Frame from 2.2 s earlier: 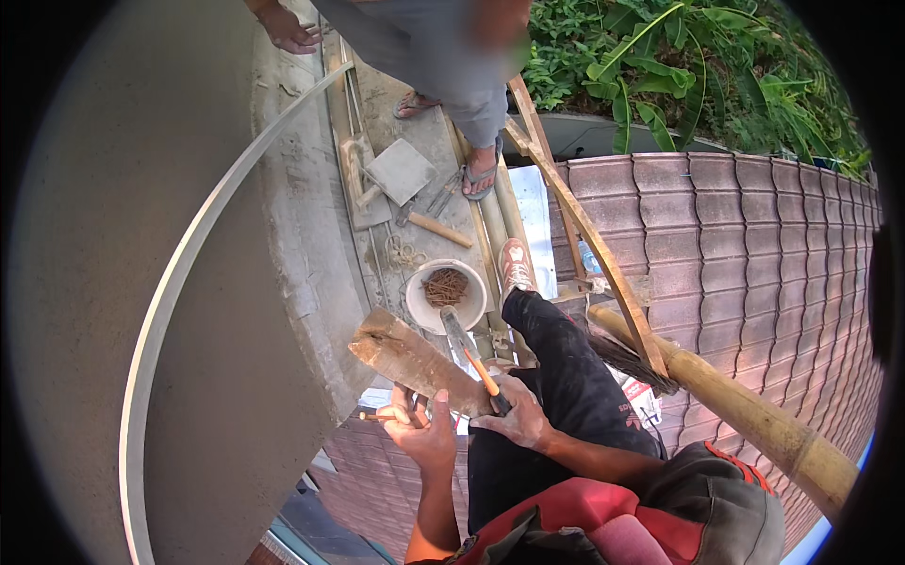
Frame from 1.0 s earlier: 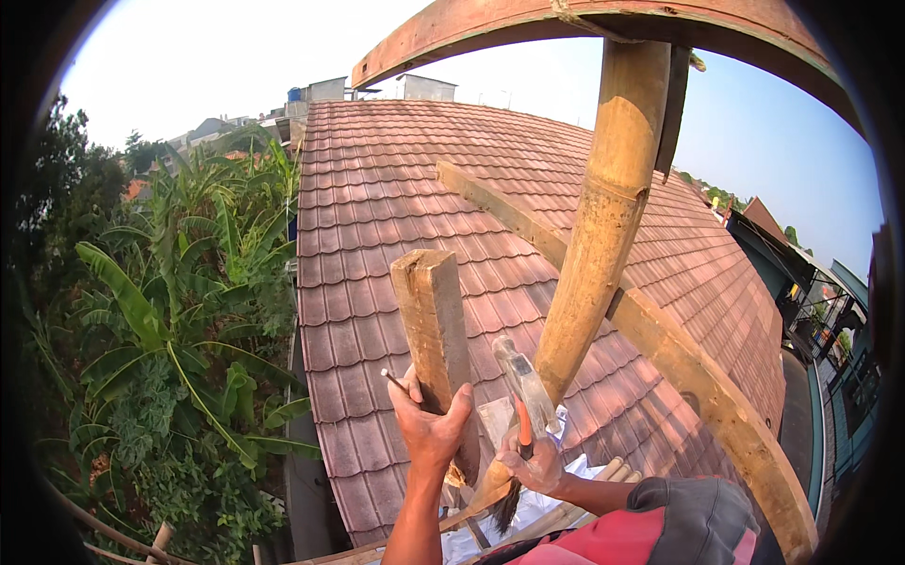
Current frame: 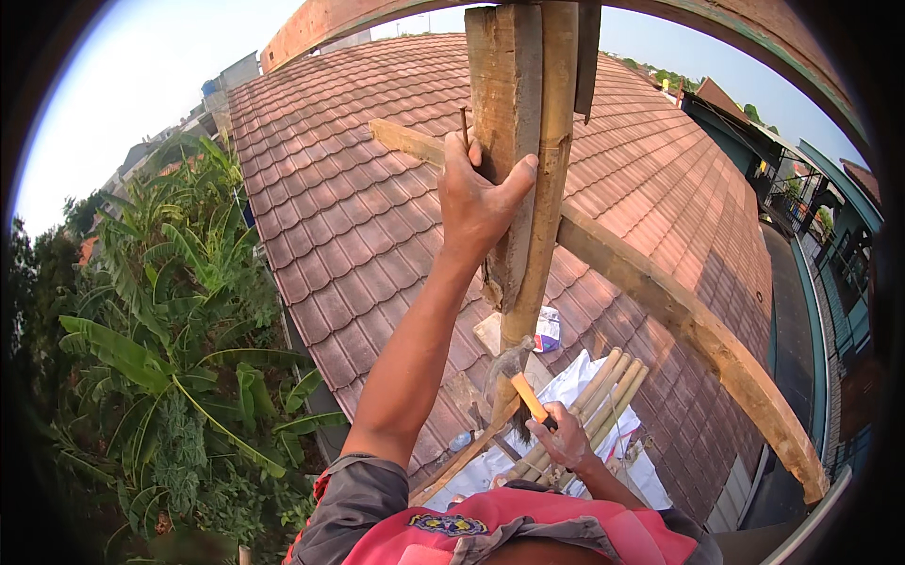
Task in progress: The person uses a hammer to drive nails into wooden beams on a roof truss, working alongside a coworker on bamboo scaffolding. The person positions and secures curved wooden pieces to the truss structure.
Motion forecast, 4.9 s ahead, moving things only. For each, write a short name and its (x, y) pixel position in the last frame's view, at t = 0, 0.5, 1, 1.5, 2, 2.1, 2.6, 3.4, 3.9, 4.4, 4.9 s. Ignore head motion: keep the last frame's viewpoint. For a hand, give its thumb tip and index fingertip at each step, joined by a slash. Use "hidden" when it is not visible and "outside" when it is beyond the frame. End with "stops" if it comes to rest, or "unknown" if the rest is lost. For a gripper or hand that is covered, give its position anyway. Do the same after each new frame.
claw hammer with orange and black handle: (526, 391) (530, 407) (533, 396) (529, 385) (528, 365) (533, 357) (521, 404) (437, 127) (531, 163) (540, 95) outside
short wooden block: (505, 148) (504, 135) (509, 154) (509, 144) (508, 141) (507, 139) (508, 141) (506, 84) (514, 154) (523, 160) (507, 131)
rusty nail: (464, 127) (464, 121) (463, 130) (471, 109) (472, 112) (469, 111) (474, 110) (477, 117) (478, 122) (470, 108) (427, 97)
left hand: (532, 160)/(477, 159) (527, 150)/(482, 140) (526, 154)/(487, 148) (534, 145)/(486, 142) (534, 141)/(488, 139) (532, 144)/(487, 141) (533, 145)/(489, 134) (543, 167)/(515, 152) (537, 144)/(495, 127) (487, 124)/(497, 102) (457, 100)/(482, 87)
right hand: (530, 426)/(542, 410) (547, 426)/(553, 409) (547, 418)/(553, 400) (541, 410)/(549, 391) (545, 385)/(552, 367) (549, 382)/(556, 363) (530, 421)/(541, 407) (410, 145)/(412, 156) (523, 223)/(539, 205) (534, 143)/(540, 126) (493, 11)/outside

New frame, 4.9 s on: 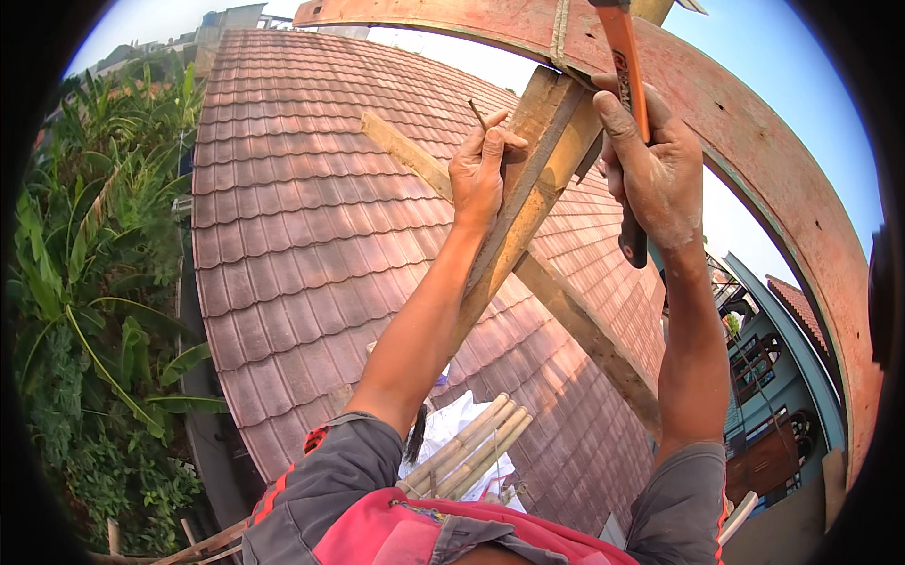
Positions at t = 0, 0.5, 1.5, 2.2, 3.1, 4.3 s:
claw hammer with orange and black handle: (629, 92) (668, 47) (500, 85) hidden outside (557, 107)
short wooden block: (520, 167) (523, 168) (524, 159) (514, 161) (528, 145) (524, 150)
rusty nail: (479, 116) (485, 115) (491, 108) (501, 114) stops
left hand: (499, 129)/(514, 127) (512, 114)/(516, 106) (526, 110)/(529, 107) (554, 169)/(511, 124) (554, 165)/(508, 127) (550, 165)/(513, 135)
right hand: (602, 99)/(597, 84) (698, 111)/(680, 63) (568, 75)/(509, 31) (768, 35)/outside unknown

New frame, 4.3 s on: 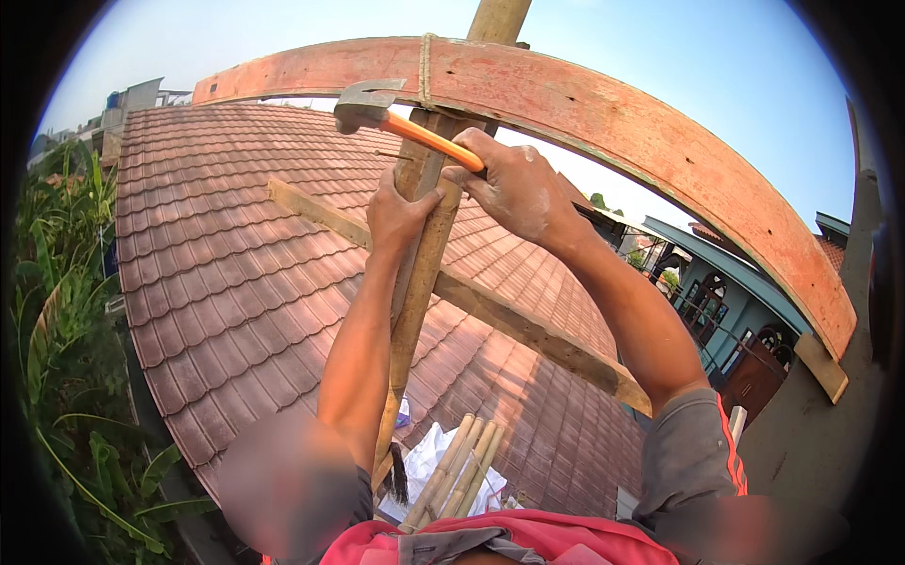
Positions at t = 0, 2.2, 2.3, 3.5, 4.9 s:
claw hammer with orange and black handle: (431, 141) (388, 72) (422, 138) outside (372, 97)
short wooden block: (414, 184) (415, 212) (414, 210) (427, 206) (418, 207)
left hand: (439, 191)/(402, 172) (430, 260)/(387, 240) stops
right hand: (455, 175)/(463, 158) (453, 108)/(457, 113) (446, 107)/(457, 104) (411, 37)/(431, 27) (469, 124)/(482, 112)

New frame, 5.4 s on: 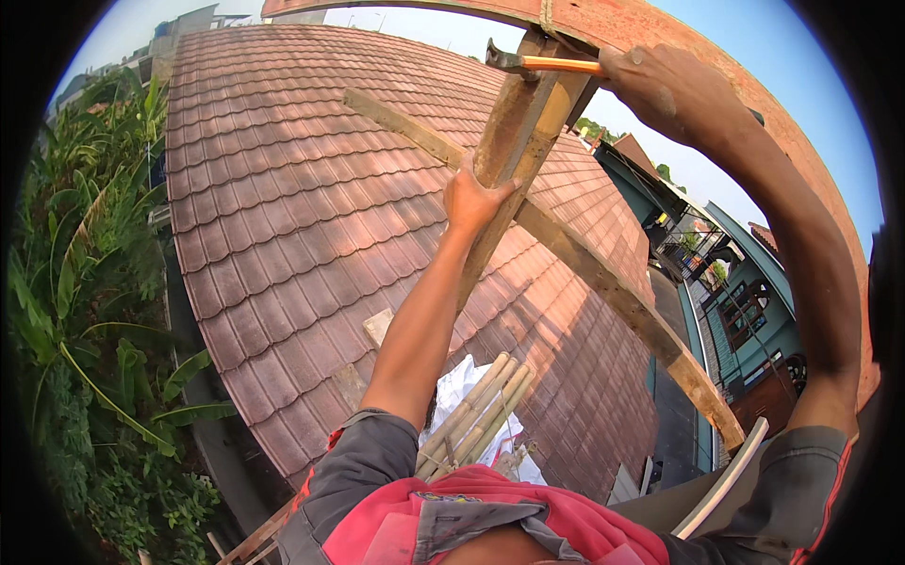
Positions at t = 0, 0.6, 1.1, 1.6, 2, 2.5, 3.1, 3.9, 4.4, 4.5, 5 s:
claw hammer with orange and black handle: (566, 65) (621, 119) (462, 439) (374, 503) (382, 501) (406, 486) (414, 404) (621, 270) (591, 128) (565, 118) (471, 140)
rusty nail: hidden hidden hidden hidden hidden (426, 485) (430, 421) (455, 151) (456, 168) (455, 172) (462, 173)
left hand: (522, 172)/(481, 146) (525, 184)/(485, 157) (444, 408)/(437, 412) (380, 482)/(378, 483) (388, 496)/(384, 497) (420, 486)/(418, 483) (435, 409)/(437, 415) (449, 148)/(447, 143) (454, 162)/(458, 157) (455, 167)/(459, 162) (466, 170)/(468, 168)
right hand: (605, 50)/(622, 43) (642, 178)/(655, 179) (466, 461)/(466, 460) (445, 512)/(442, 516) (448, 519)/(450, 518) (440, 475)/(438, 476) (434, 446)/(428, 437) (608, 307)/(599, 292) (615, 181)/(609, 157) (597, 167)/(591, 142) (519, 139)/(523, 115)

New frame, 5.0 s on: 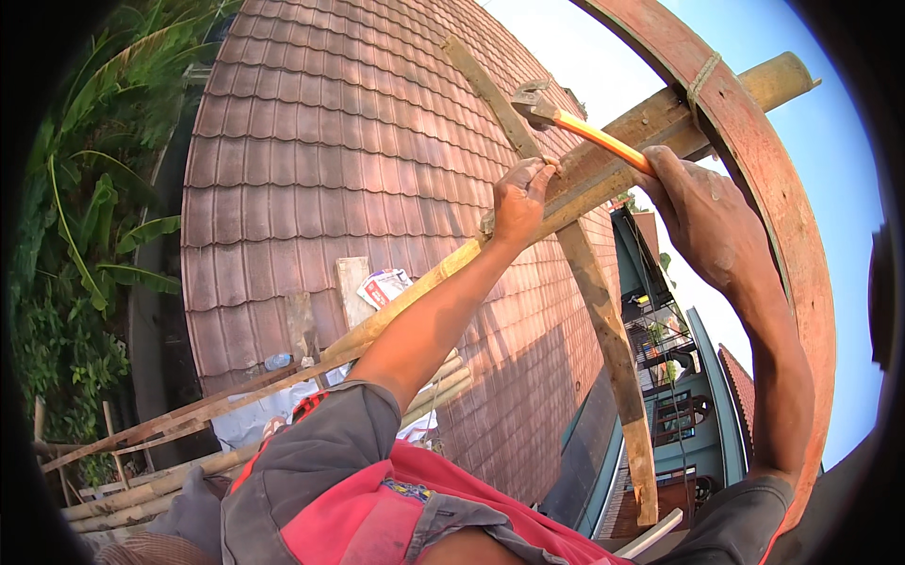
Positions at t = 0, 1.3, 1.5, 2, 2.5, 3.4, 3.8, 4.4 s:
claw hammer with orange and black handle: (605, 143) (638, 84) (697, 43) (843, 163) hidden (818, 189) (823, 156) (574, 233)
short wooden block: (594, 158) (591, 155) (596, 150) (599, 148) (603, 157) (595, 145) (594, 147) (584, 134)
left hand: (547, 163)/(548, 162) (542, 227)/(504, 194) (546, 224)/(506, 194) (548, 231)/(509, 199) (550, 233)/(511, 202) (547, 225)/(504, 194) (546, 228)/(501, 200) (534, 237)/(501, 198)
right hand: (650, 169)/(659, 152) (660, 171)/(681, 177) (717, 124)/(729, 131) (751, 131)/(741, 134) (814, 133)/(814, 118) (803, 153)/(778, 172) (783, 130)/(760, 107) (602, 266)/(612, 263)

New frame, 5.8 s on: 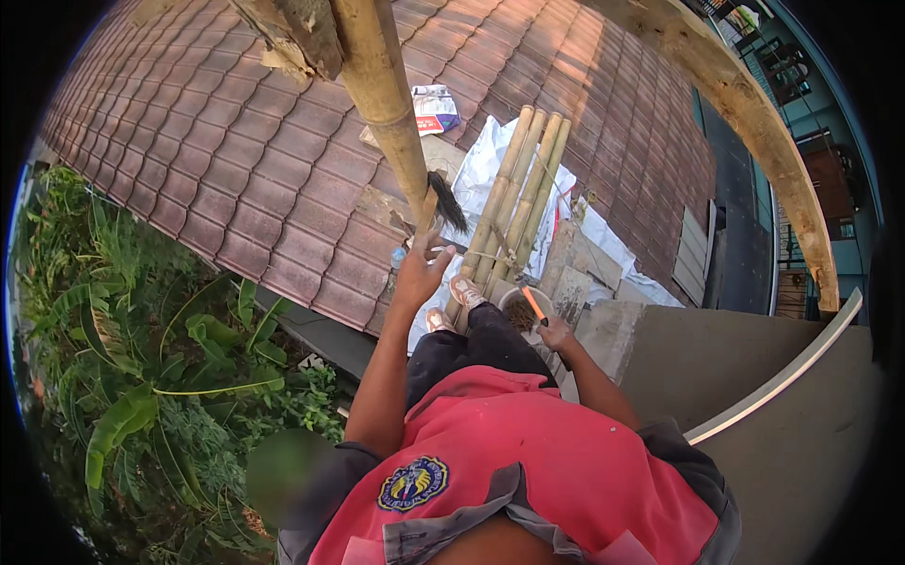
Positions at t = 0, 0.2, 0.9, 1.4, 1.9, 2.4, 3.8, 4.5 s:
claw hammer with orange and black handle: (532, 299) (519, 323) (441, 328) (447, 323) (491, 276) (531, 218) (460, 39) outside
rusty nail: hidden hidden hidden hidden (508, 306) hidden (463, 24) hidden
left hand: (453, 253)/(434, 235) (451, 358)/(440, 338) (447, 306)/(447, 308) (455, 314)/(454, 319) (503, 271)/(502, 279) (540, 215)/(542, 226) (472, 20)/(465, 22) unknown
right hand: (533, 331)/(543, 331) (518, 341)/(529, 344) (512, 332)/(510, 335) (522, 326)/(524, 327) (527, 307)/(526, 317) (538, 243)/(533, 252) (486, 57)/(475, 58) outside

